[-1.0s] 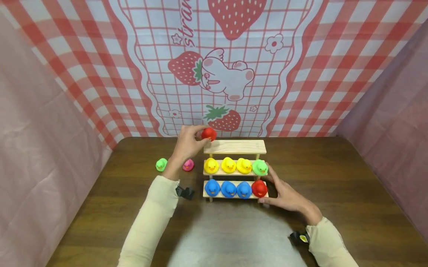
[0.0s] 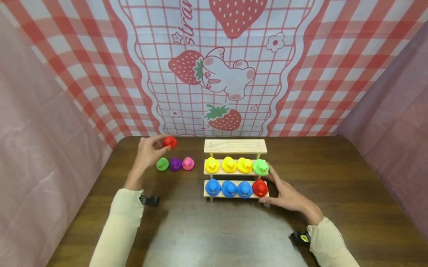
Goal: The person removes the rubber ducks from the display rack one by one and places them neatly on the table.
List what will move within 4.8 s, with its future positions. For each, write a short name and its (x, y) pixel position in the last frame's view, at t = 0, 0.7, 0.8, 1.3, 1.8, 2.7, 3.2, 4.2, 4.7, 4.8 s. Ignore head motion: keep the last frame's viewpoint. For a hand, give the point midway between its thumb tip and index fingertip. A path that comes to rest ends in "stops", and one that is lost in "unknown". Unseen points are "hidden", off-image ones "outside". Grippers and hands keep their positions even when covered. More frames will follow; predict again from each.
red rubber duck: (170, 142) (152, 152) (151, 155) (148, 163) stops
left hand: (173, 142) (154, 153) (153, 155) (152, 161) (153, 163) (158, 154) (179, 152) (213, 162) (216, 165) (217, 165)

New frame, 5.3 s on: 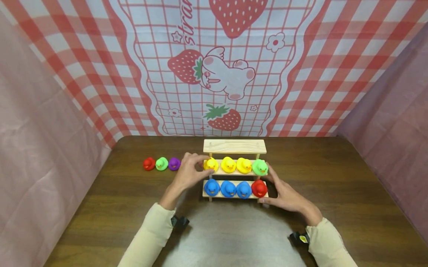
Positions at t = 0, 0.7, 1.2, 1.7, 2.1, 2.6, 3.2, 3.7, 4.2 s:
yellow rubber duck: (211, 165) (201, 160) (188, 159) (181, 167) (183, 174) (185, 177) stops
left hand: (216, 165) (206, 161) (193, 160) (185, 167) (189, 174) (190, 177) (190, 179) (191, 172) (206, 165)

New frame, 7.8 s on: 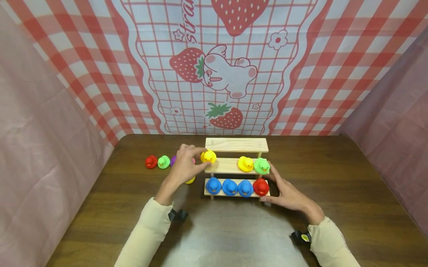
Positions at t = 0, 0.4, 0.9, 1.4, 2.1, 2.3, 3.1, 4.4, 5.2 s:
yellow rubber duck: (209, 157) (196, 156) (183, 159) (176, 165) (175, 172) stops
left hand: (214, 158) (201, 156) (188, 159) (182, 165) (179, 172) (179, 173) (179, 174) (227, 161) (252, 163)

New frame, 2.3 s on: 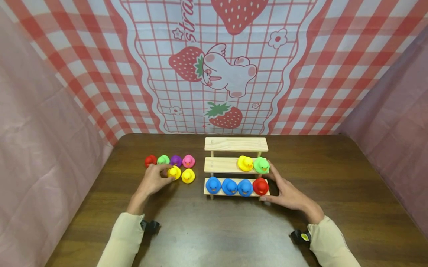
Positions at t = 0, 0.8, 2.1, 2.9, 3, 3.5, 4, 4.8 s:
left hand: (179, 173) (178, 174) (227, 160) (251, 163) (252, 163) (253, 163) (253, 162) (246, 159)

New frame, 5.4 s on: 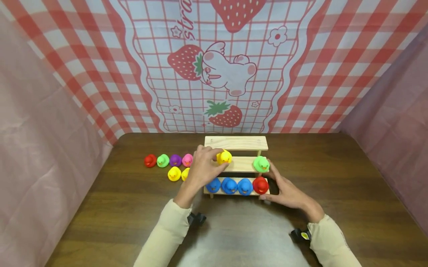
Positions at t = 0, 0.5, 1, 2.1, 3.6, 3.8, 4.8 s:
yellow rubber duck: (224, 157) (206, 157) (188, 157) (162, 167) (161, 173) stops
left hand: (230, 158) (212, 158) (194, 158) (166, 165) (164, 171) (165, 168) (203, 155)

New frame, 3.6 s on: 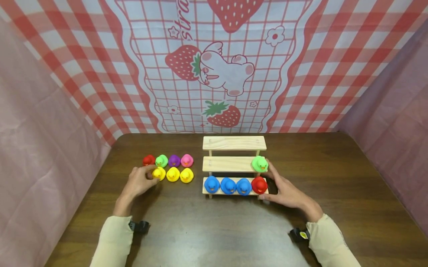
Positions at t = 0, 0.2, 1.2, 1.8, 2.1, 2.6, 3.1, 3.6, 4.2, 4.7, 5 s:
green rubber duck: (259, 164) (259, 164) (259, 164) (259, 164) (259, 164) (259, 164) (260, 165) (256, 163) (240, 158) (228, 159) (220, 158)
left hand: (163, 172) (164, 169) (202, 155) (236, 161) (250, 162) (263, 163) (266, 164) (261, 162) (246, 158) (233, 158) (225, 158)

